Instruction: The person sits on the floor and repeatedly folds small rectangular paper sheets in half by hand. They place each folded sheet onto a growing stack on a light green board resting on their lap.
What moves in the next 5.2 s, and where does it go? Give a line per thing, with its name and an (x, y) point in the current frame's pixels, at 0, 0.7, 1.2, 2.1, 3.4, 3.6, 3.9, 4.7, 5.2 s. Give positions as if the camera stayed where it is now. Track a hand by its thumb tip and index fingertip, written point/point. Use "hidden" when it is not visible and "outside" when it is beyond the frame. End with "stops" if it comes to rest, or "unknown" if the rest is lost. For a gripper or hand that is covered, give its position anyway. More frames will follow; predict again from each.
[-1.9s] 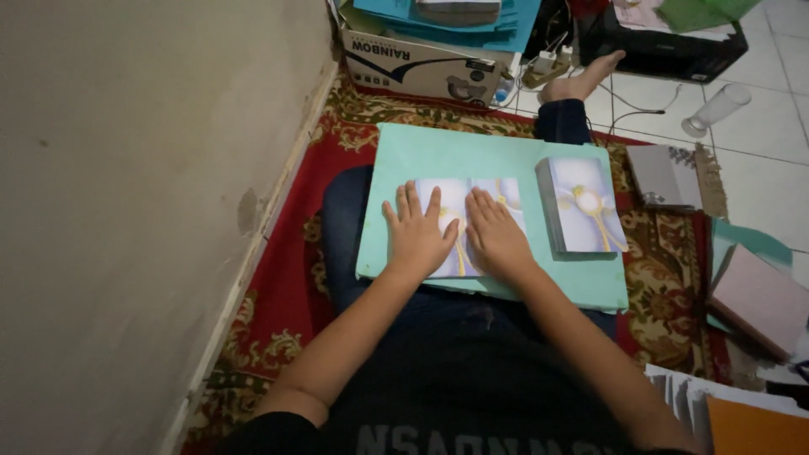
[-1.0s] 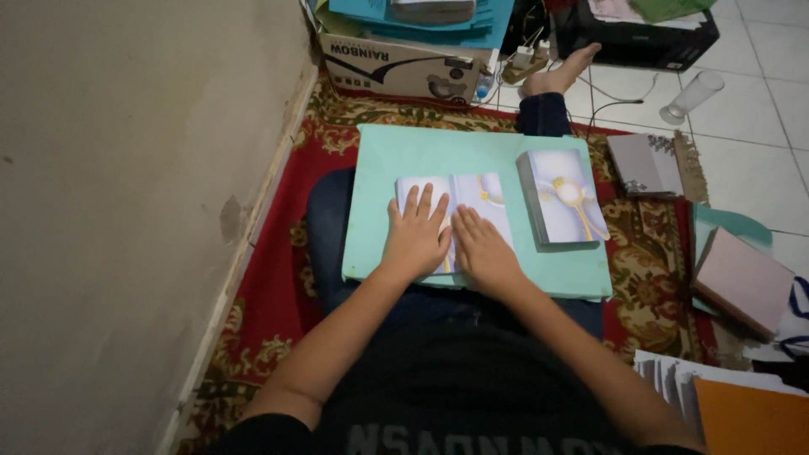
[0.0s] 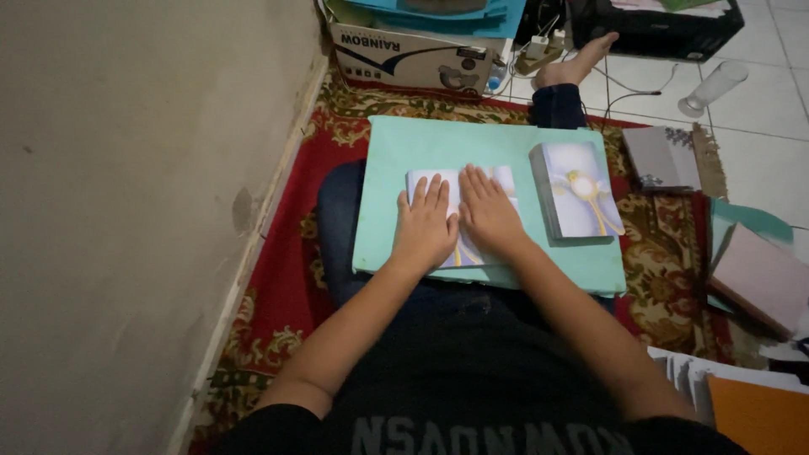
right hand: (462, 207)/(460, 175) (470, 230)/(474, 196) (467, 197)/(473, 172) (468, 232)/(460, 201) (461, 212)/(455, 183) (471, 193)/(475, 166) (479, 210)/(483, 183) (472, 232)/(469, 201) (463, 209)/(456, 180)

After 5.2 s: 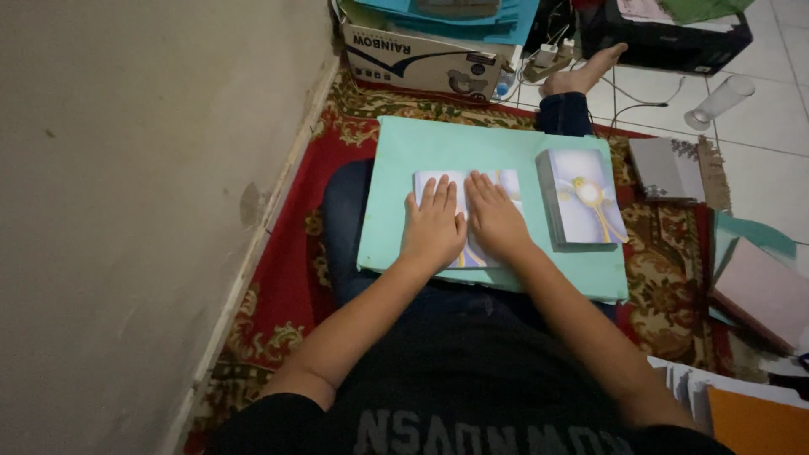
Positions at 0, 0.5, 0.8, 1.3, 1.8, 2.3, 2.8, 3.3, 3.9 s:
left hand: (461, 215)/(453, 185) (462, 216)/(451, 184) (465, 217)/(452, 185) (474, 219)/(477, 192) (472, 216)/(472, 187) (463, 214)/(462, 183) (472, 224)/(470, 196) (476, 201)/(477, 173) (466, 221)/(462, 191)
right hand: (471, 210)/(465, 181) (470, 197)/(465, 170) (486, 216)/(484, 188) (484, 219)/(481, 188) (485, 218)/(484, 188) (465, 202)/(462, 174) (480, 222)/(479, 193) (485, 220)/(488, 189) (472, 203)/(471, 175)

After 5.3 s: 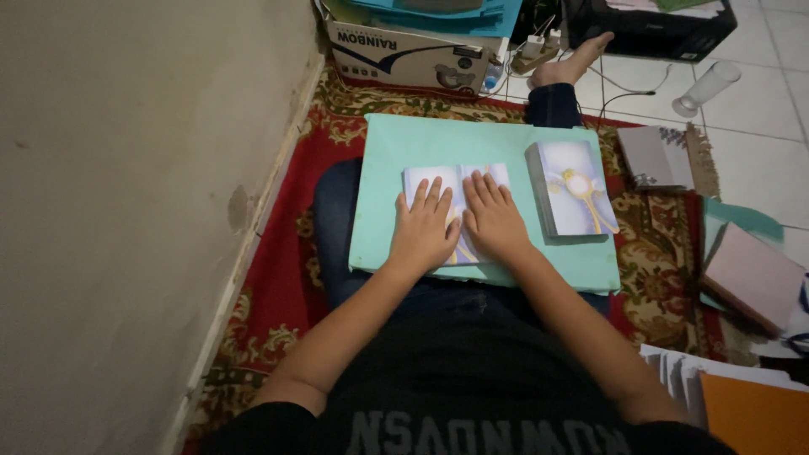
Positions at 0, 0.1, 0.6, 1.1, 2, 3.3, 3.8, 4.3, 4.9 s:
lavender card with gold pattern: (576, 187) (576, 187) (575, 183) (574, 185) (572, 192) (466, 217) stops
left hand: (458, 222)/(449, 190) (458, 222)/(449, 190) (456, 222)/(448, 192) (457, 223)/(449, 192) (455, 223)/(448, 193) (432, 208)/(419, 176) (436, 209)/(432, 185) (437, 213)/(431, 187) (453, 220)/(443, 188)
right hand: (465, 212)/(464, 181) (469, 221)/(469, 189) (543, 217)/(559, 207) (549, 216)/(558, 214) (602, 192)/(597, 190) (479, 271)/(493, 225) (472, 267)/(491, 225) (471, 266)/(491, 228) (465, 264)/(485, 227)

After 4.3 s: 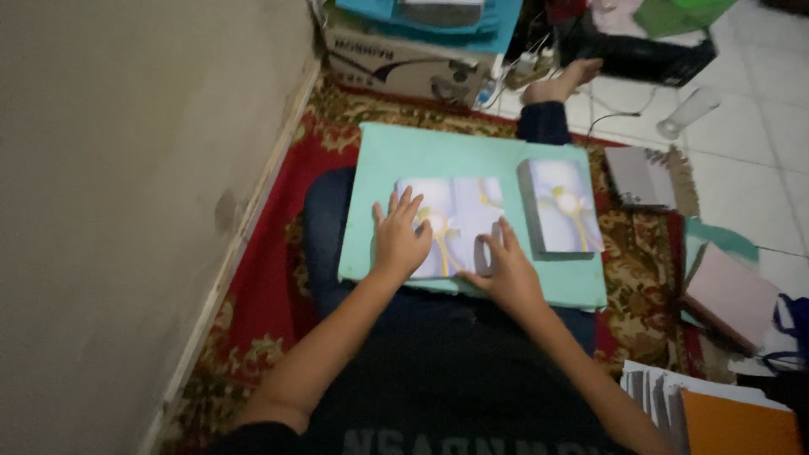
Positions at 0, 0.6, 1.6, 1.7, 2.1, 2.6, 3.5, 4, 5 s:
left hand: (427, 223)/(422, 197) (443, 231)/(433, 199) (445, 226)/(433, 195) (447, 228)/(434, 196) (445, 227)/(434, 195) (451, 218)/(457, 193) (441, 224)/(437, 193) (443, 225)/(435, 195) (448, 228)/(445, 197)
right hand: (459, 277)/(480, 240) (453, 274)/(474, 238) (452, 227)/(448, 196) (454, 237)/(451, 205) (447, 219)/(449, 188) (460, 235)/(461, 205) (451, 240)/(447, 208) (463, 218)/(467, 192) (455, 233)/(448, 200)

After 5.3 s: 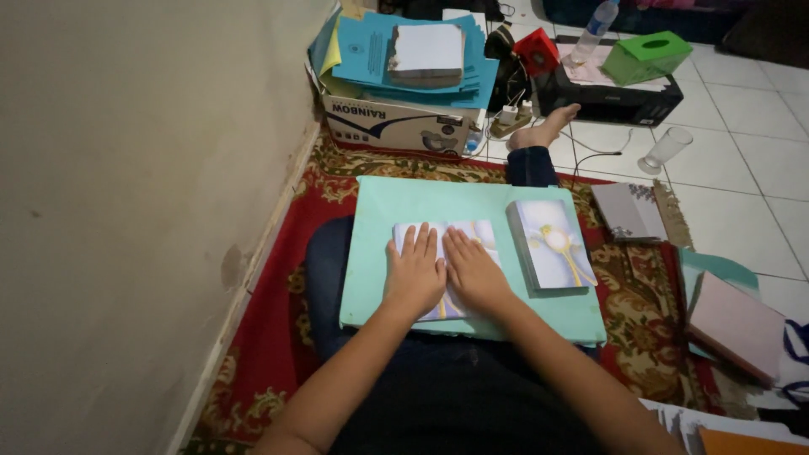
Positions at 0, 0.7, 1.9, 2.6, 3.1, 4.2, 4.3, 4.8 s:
left hand: (441, 260)/(435, 233) (446, 264)/(435, 235) (435, 266)/(427, 236) (437, 264)/(423, 234) (436, 265)/(422, 236) (453, 251)/(450, 226) (451, 248)/(449, 223) (426, 274)/(415, 238)
right hand: (449, 266)/(443, 237) (465, 260)/(464, 233) (445, 251)/(441, 225) (443, 258)/(439, 231) (446, 239)/(444, 215) (467, 268)/(466, 240) stops

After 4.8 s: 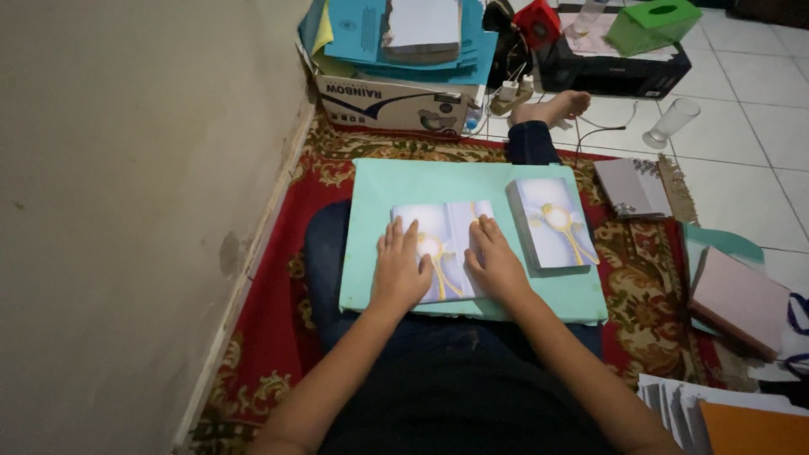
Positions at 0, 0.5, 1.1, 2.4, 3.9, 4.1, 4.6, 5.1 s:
lavender card with gold pattern: (556, 221) (556, 221) (555, 223) (444, 246) stops
right hand: (469, 252)/(473, 224) (466, 260)/(465, 234) (524, 254)/(544, 241) (460, 273)/(485, 244) (436, 263)/(443, 229) (444, 281)/(444, 245) (443, 271)/(446, 236) (445, 239)/(442, 210)

